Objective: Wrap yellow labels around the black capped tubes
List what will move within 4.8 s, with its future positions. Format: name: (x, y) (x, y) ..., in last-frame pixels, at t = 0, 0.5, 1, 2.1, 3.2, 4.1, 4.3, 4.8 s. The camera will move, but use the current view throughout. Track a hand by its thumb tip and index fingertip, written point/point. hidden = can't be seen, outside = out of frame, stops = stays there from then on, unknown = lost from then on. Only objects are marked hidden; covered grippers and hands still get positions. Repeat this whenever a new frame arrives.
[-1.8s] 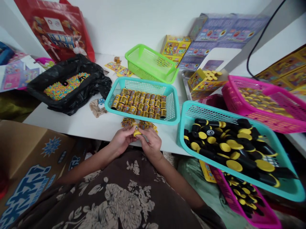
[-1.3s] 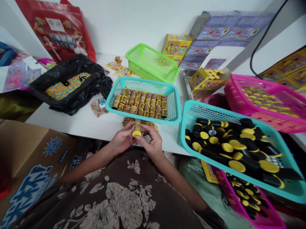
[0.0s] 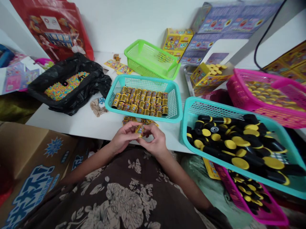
left hand: (139, 135)/(140, 126) (138, 125)/(134, 127) (136, 123)/(133, 128) (136, 124)/(137, 123) (141, 132)/(139, 130) (139, 126)/(137, 128) (139, 126)/(136, 127) (138, 124)/(139, 130)

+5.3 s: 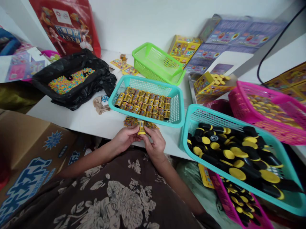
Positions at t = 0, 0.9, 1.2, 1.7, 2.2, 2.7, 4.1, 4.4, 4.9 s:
yellow printed label sleeve: (142, 127) (141, 128) (141, 128) (131, 126) (135, 129) (134, 128) (138, 139) (139, 139) (137, 137)
left hand: (141, 127)/(142, 128) (141, 127)/(141, 132) (141, 127)/(140, 125) (138, 125)/(131, 128) (143, 135)/(139, 127) (142, 131)/(138, 132) (143, 134)/(140, 134) (144, 134)/(141, 133) (141, 130)/(139, 129)

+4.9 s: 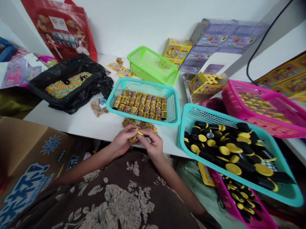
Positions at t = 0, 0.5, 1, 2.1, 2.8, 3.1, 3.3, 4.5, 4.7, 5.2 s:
black tube with yellow cap: (138, 135) (140, 135) (142, 134) (143, 134) (143, 133) stops
yellow printed label sleeve: (135, 138) (137, 138) (141, 136) (142, 136) (140, 134) (141, 130) (142, 129) (139, 128) (134, 125) (133, 128)
left hand: (138, 131)/(137, 130) (140, 129)/(140, 129) (142, 129)/(137, 130) (142, 126)/(138, 129) (143, 126)/(143, 129) (143, 126)/(143, 132) (143, 126)/(144, 130) (141, 124)/(136, 128) (136, 120)/(131, 125) (144, 131)/(136, 130)
right hand: (139, 137)/(138, 133) (142, 136)/(142, 132) (145, 133)/(144, 133) (140, 137)/(145, 132) (144, 135)/(143, 129) (144, 134)/(141, 132) (144, 134)/(143, 130) (141, 135)/(143, 130) (144, 135)/(145, 130) (147, 133)/(146, 128)

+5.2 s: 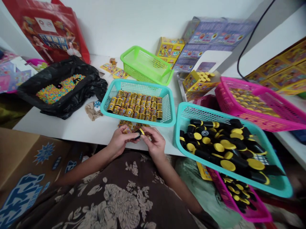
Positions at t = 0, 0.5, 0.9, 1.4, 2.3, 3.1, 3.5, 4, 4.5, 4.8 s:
yellow printed label sleeve: (128, 131) (129, 132) (130, 133) (130, 133) (133, 134) (134, 132) (133, 132) (136, 131) stops
left hand: (139, 134)/(132, 132) (140, 136)/(132, 133) (141, 138)/(132, 135) (141, 137)/(132, 134) (133, 127)/(134, 130) (129, 124)/(137, 132) (130, 126)/(136, 133) (134, 129)/(135, 136) stops
right hand: (143, 136)/(142, 130) (137, 140)/(140, 130) (138, 141)/(140, 132) (138, 140)/(138, 130) (143, 136)/(144, 129) (143, 133)/(147, 129) (143, 133)/(146, 129) (145, 132)/(148, 128) (145, 132)/(148, 129) (145, 131)/(148, 131)

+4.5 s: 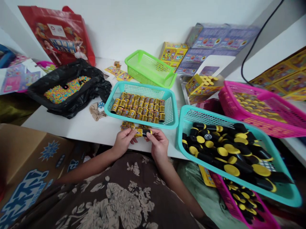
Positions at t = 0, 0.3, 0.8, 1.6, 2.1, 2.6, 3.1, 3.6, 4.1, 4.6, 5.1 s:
black tube with yellow cap: (147, 132) (148, 133) (149, 134) (147, 134) (147, 136) (149, 135) (149, 136) (145, 133) (143, 134) (141, 137) (141, 137)
yellow printed label sleeve: (139, 132) (139, 133) (140, 133) (139, 134) (139, 136) (139, 133) (141, 137) (139, 134) (136, 140) stops
left hand: (138, 130)/(136, 137) (136, 131)/(137, 137) (141, 136)/(137, 140) (138, 132)/(135, 140) (137, 132)/(135, 140) (137, 131)/(135, 138) (140, 135)/(136, 141) stops
right hand: (147, 133)/(150, 130) (148, 132)/(150, 133) (151, 131)/(151, 134) (150, 131)/(152, 134) (150, 133)/(151, 135) (152, 133)/(154, 134) (148, 132)/(151, 135) (143, 135)/(145, 130) (140, 137)/(142, 129) (139, 141)/(139, 132) (140, 140)/(139, 132)

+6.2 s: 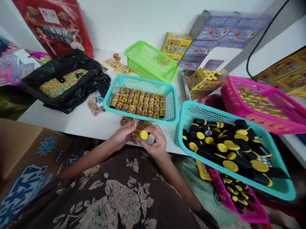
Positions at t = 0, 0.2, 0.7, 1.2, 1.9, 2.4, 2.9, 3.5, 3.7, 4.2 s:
yellow printed label sleeve: (137, 135) (139, 132) (140, 126) (142, 127) (140, 127) (141, 127) (139, 128) (137, 128) stops
left hand: (137, 124)/(141, 129) (138, 125)/(141, 133) (139, 123)/(141, 125) (142, 125)/(143, 127) (142, 126)/(142, 129) (140, 127)/(141, 130) (141, 128)/(139, 130) (139, 126)/(133, 129) (138, 125)/(132, 129) (141, 130)/(134, 131)
right hand: (138, 138)/(142, 133) (141, 137)/(140, 131) (141, 135)/(141, 126) (142, 134)/(142, 126) (142, 134)/(140, 129) (142, 135)/(141, 129) (141, 135)/(138, 130) (137, 137)/(139, 129) (137, 137)/(138, 128) (140, 139)/(140, 135)

